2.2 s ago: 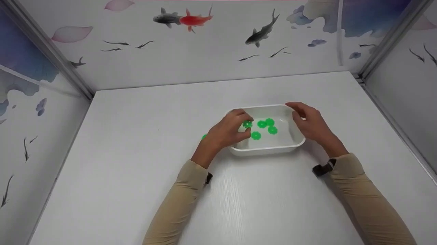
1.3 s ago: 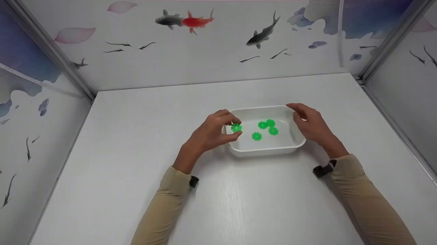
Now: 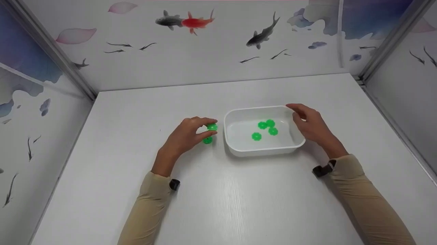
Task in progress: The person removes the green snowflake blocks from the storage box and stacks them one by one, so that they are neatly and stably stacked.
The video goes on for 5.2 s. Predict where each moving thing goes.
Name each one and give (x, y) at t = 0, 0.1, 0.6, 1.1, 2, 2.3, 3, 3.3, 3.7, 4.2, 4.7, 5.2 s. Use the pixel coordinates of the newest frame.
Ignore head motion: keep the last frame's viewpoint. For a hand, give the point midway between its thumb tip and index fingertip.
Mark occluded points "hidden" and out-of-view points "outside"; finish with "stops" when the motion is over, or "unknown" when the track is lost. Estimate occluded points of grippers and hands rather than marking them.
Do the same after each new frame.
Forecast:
green snowflake block: (212, 128) (211, 129) (208, 136) stops
left hand: (218, 130) (218, 132) (214, 138) (214, 139) (214, 140) (213, 140) (216, 134) (221, 125) (239, 125) (256, 130) (265, 130) (263, 135)

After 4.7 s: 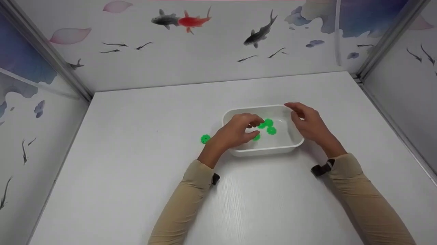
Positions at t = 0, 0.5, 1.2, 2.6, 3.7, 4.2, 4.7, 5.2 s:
green snowflake block: (256, 137) (256, 137) (255, 136) (259, 126) (244, 126) (228, 125) (216, 126) (208, 132)
left hand: (264, 129) (261, 134) (259, 137) (266, 129) (249, 130) (234, 128) (222, 129) (215, 135)

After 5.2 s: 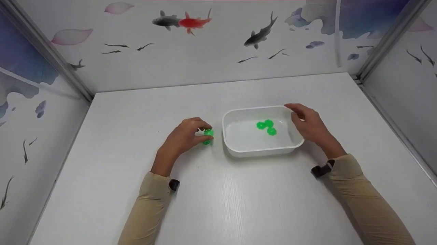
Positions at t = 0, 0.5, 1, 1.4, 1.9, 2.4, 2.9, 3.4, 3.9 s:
left hand: (215, 136) (211, 140) (212, 141) (212, 140) (210, 139) (211, 137) (222, 124) (243, 122) (257, 124)

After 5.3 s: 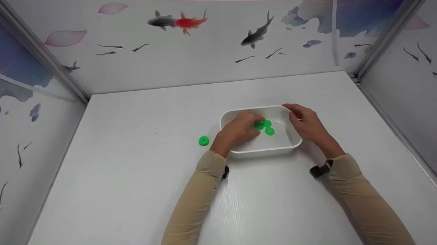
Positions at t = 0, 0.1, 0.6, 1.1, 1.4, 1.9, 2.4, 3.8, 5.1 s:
green snowflake block: (259, 126) (259, 126) (258, 129) (257, 129) (256, 128) (263, 123) (262, 123) (216, 126) (203, 138)
left hand: (264, 127) (264, 128) (263, 130) (263, 131) (263, 130) (270, 126) (269, 126) (223, 128) (210, 139)

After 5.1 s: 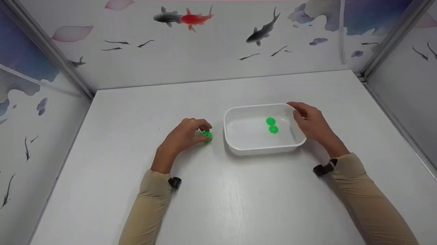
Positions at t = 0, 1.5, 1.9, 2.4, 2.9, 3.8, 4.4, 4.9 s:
left hand: (214, 136) (215, 138) (216, 137) (216, 136) (222, 122) (251, 122) (264, 124) (271, 124)

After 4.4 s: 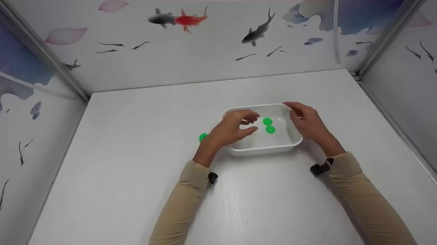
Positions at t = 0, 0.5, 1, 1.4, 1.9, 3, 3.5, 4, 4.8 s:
green snowflake block: (270, 129) (270, 129) (270, 129) (270, 129) (266, 132) (265, 135) (264, 136) (263, 136) (261, 131)
left hand: (261, 125) (268, 124) (273, 127) (272, 130) (270, 135) (268, 138) (267, 138) (268, 138) (266, 133)

